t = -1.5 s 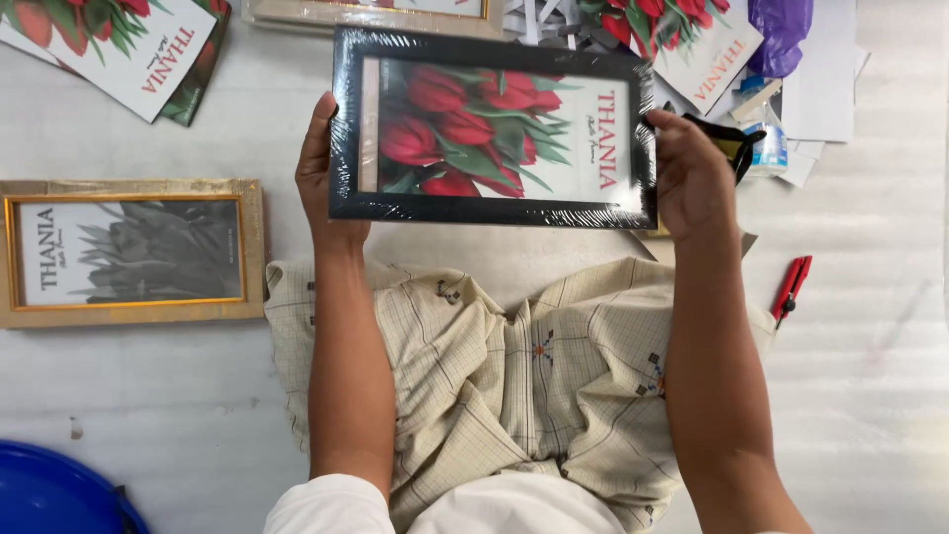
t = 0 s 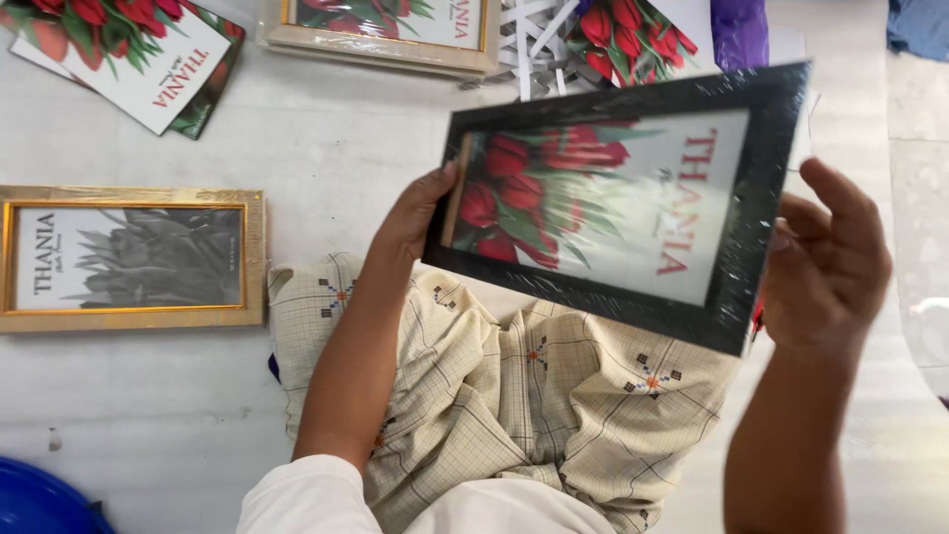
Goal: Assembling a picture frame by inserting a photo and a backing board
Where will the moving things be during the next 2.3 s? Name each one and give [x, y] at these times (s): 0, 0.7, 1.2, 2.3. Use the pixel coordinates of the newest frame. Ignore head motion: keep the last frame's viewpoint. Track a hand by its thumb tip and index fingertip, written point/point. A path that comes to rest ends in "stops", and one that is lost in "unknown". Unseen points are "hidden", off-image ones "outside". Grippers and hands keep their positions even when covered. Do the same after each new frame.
shrink-wrapped black picture frame with tulip print and wooden back: [601, 200] [696, 306] [672, 206] [465, 148]
left hand: [449, 167]/[472, 180] [489, 192]/[523, 241] [500, 176]/[509, 167] [314, 132]/[313, 132]

